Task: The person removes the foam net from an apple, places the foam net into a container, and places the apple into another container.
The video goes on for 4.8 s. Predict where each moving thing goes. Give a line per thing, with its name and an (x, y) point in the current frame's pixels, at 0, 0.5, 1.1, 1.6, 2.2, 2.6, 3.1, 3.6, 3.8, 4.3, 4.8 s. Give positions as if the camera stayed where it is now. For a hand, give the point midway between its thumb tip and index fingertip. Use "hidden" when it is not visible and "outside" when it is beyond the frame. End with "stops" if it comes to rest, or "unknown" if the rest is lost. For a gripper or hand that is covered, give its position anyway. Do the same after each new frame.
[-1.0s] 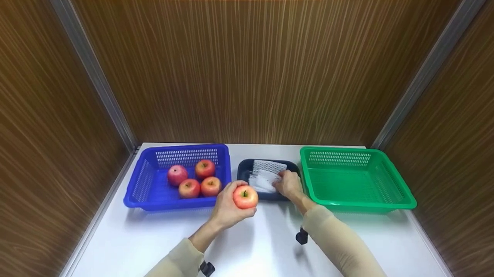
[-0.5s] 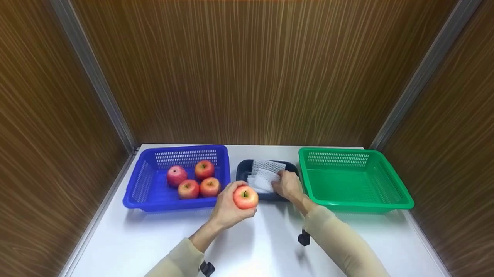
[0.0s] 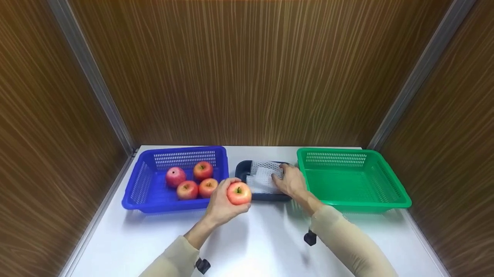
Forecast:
red-yellow apple: (239, 193) (230, 188) (216, 181) (203, 175) (192, 174) (182, 174) (168, 175) (162, 181) (163, 183) (164, 186) (165, 188)
left hand: (249, 191) (240, 185) (225, 176) (211, 171) (200, 170) (189, 170) (174, 170) (168, 176) (169, 180) (170, 181) (171, 183)
right hand: (280, 169) (284, 169) (294, 174) (304, 180) (314, 187) (317, 193) (318, 198) stops

